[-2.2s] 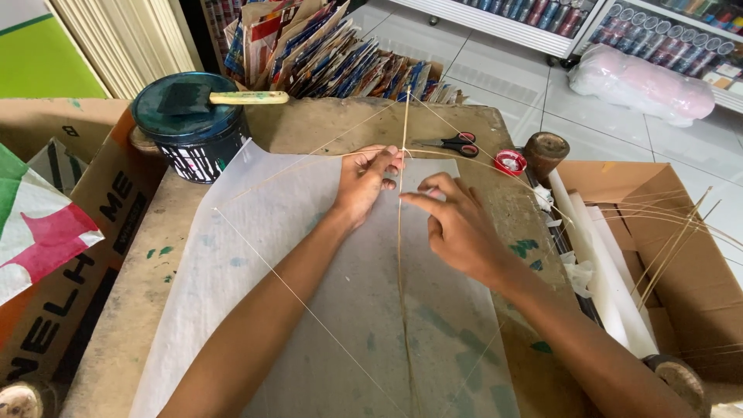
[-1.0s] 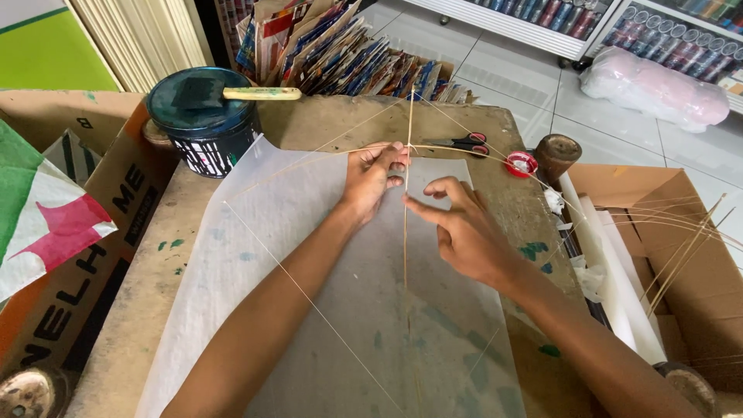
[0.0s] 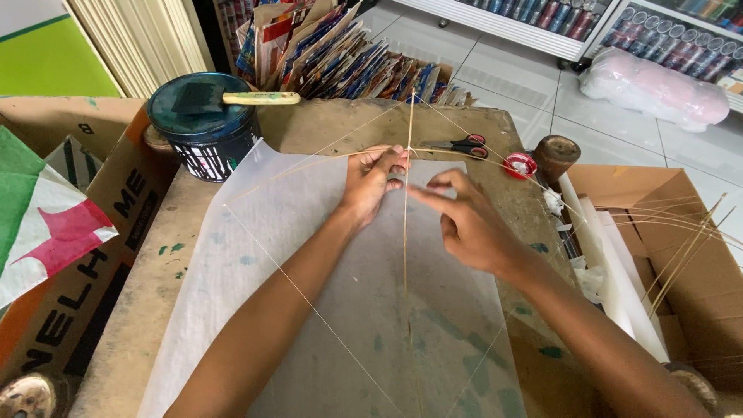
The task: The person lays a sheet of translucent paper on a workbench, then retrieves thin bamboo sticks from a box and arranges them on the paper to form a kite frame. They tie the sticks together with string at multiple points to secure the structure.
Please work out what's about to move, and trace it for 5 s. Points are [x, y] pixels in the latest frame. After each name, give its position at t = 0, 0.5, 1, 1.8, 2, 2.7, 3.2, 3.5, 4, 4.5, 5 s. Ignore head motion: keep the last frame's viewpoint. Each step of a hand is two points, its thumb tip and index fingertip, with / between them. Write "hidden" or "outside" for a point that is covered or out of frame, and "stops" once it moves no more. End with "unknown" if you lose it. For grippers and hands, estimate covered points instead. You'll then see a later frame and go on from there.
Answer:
bamboo kite frame with string: [405, 230] [405, 229] [402, 229] [405, 229] [404, 228] [402, 227] [404, 226] [404, 226] [405, 226] [397, 208] [394, 202]
left hand: [403, 145]/[409, 151] [399, 143]/[405, 149] [399, 143]/[405, 149] [401, 144]/[407, 149] [402, 145]/[407, 150] [403, 146]/[408, 151] [404, 146]/[409, 152] [404, 146]/[409, 152] [405, 142]/[410, 149] [393, 130]/[400, 133] [390, 126]/[397, 130]
right hand: [447, 216]/[407, 190] [447, 261]/[406, 264] [448, 226]/[410, 222] [467, 201]/[441, 179] [553, 146]/[534, 127] [548, 165]/[520, 158] [547, 171]/[520, 162] [553, 169]/[522, 162] [510, 228]/[480, 208] [441, 326]/[421, 350] [444, 348]/[425, 392]

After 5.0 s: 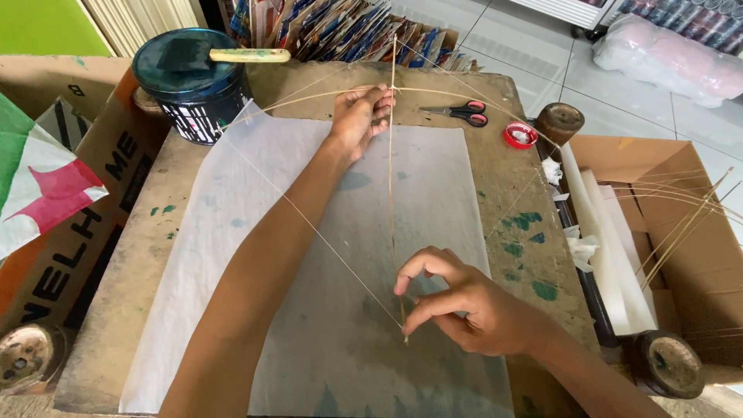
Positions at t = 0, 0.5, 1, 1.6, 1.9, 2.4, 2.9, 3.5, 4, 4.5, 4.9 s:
left hand: [387, 86]/[394, 90] [386, 85]/[393, 90] [387, 84]/[391, 93] [386, 86]/[392, 93] [386, 85]/[392, 93] [386, 85]/[393, 93] [387, 86]/[394, 93] [387, 88]/[394, 92] [386, 88]/[391, 97] [377, 170]/[385, 161] [398, 219]/[409, 228]
right hand: [429, 302]/[407, 341] [430, 297]/[410, 337] [430, 292]/[403, 334] [431, 259]/[393, 278] [433, 250]/[393, 252] [414, 220]/[389, 203] [413, 247]/[391, 234] [405, 323]/[382, 300] [416, 281]/[400, 281] [419, 238]/[421, 214] [413, 240]/[419, 222]

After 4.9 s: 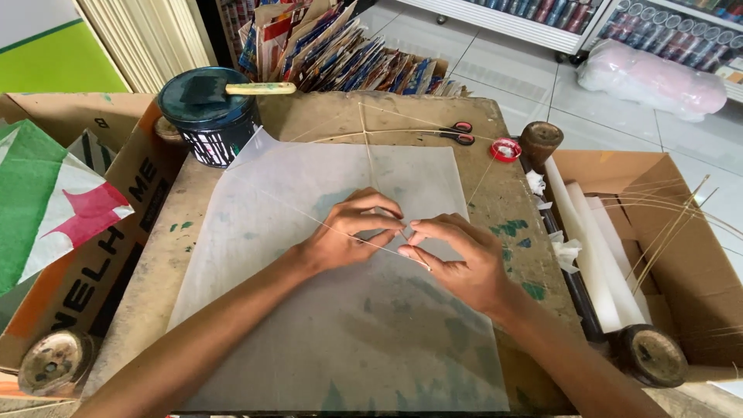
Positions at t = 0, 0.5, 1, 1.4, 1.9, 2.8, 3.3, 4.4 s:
left hand: [394, 226]/[404, 233] [394, 227]/[402, 233] [394, 229]/[401, 234] [395, 229]/[402, 233] [393, 228]/[402, 233] [398, 242]/[401, 226] [396, 240]/[392, 215] [395, 237]/[388, 207]
right hand: [406, 241]/[411, 224] [411, 266]/[416, 256] [410, 275]/[421, 270] [409, 291]/[428, 269] [414, 286]/[423, 267] [414, 316]/[401, 254] [411, 328]/[392, 248] [439, 229]/[390, 243]

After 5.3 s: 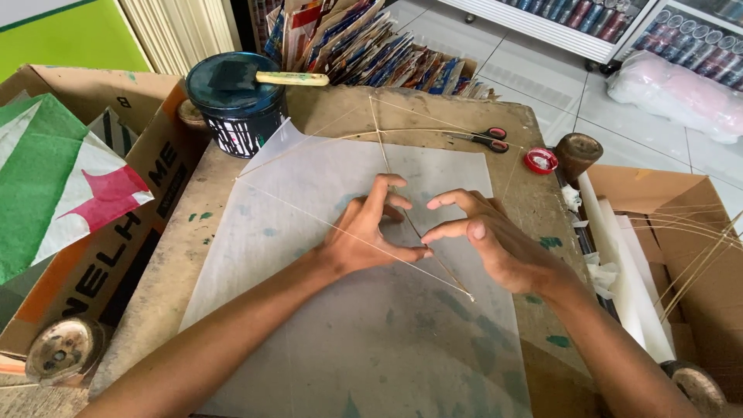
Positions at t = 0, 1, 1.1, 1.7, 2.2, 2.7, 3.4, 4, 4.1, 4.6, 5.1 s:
bamboo kite frame with string: [391, 188] [395, 189] [396, 189] [404, 190] [404, 183] [410, 183] [429, 159] [444, 77] [444, 65] [448, 33] [428, 111]
left hand: [423, 256]/[403, 187] [426, 260]/[400, 194] [428, 259]/[399, 194] [406, 229]/[412, 208] [413, 220]/[420, 217] [414, 223]/[421, 221] [422, 220]/[429, 223] [441, 187]/[442, 196] [443, 184]/[444, 193] outside outside
right hand: [475, 225]/[427, 247] [439, 232]/[418, 231] [445, 234]/[421, 235] [454, 213]/[446, 198] [444, 236]/[433, 220] [434, 241]/[425, 222] [455, 184]/[454, 167] [433, 27]/[459, 0] [436, 13]/outside outside [431, 74]/[440, 11]

